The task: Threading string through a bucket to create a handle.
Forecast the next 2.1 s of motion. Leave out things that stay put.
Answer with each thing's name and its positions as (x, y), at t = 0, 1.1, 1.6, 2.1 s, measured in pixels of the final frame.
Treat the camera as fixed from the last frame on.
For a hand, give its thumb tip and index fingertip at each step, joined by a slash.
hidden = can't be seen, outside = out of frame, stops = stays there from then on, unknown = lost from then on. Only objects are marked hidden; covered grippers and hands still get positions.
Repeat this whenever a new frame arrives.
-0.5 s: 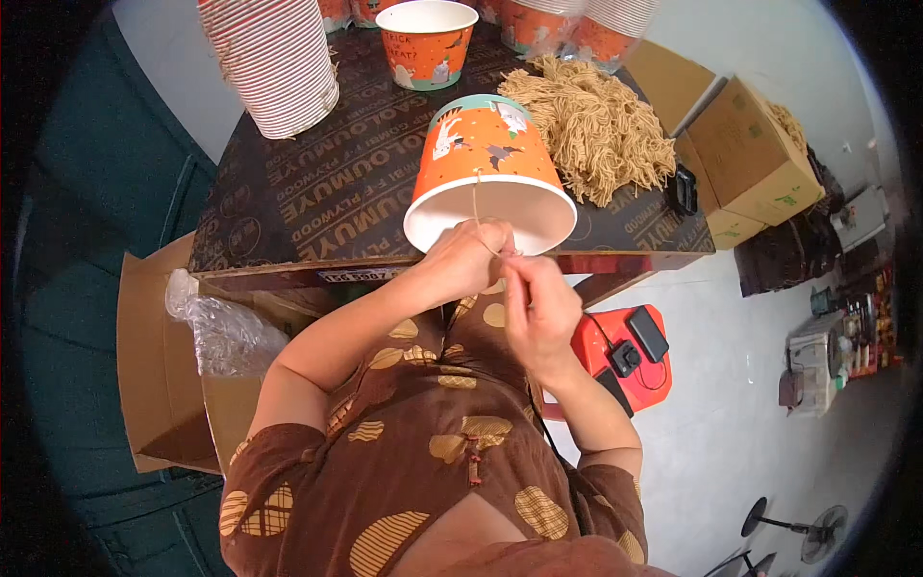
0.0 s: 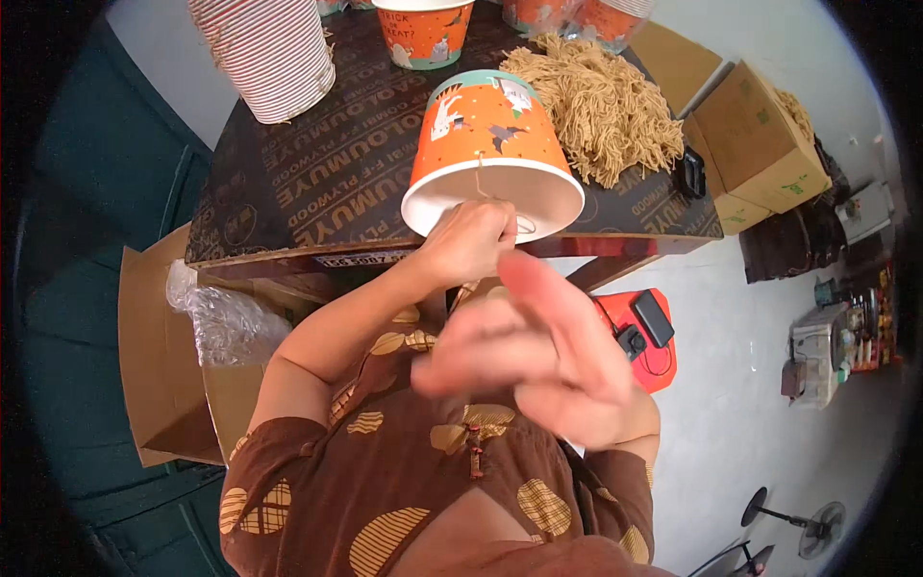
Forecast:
right hand: (522, 385)/(502, 235) (576, 269)/(572, 258) (527, 236)/(534, 226) (538, 232)/(542, 239)

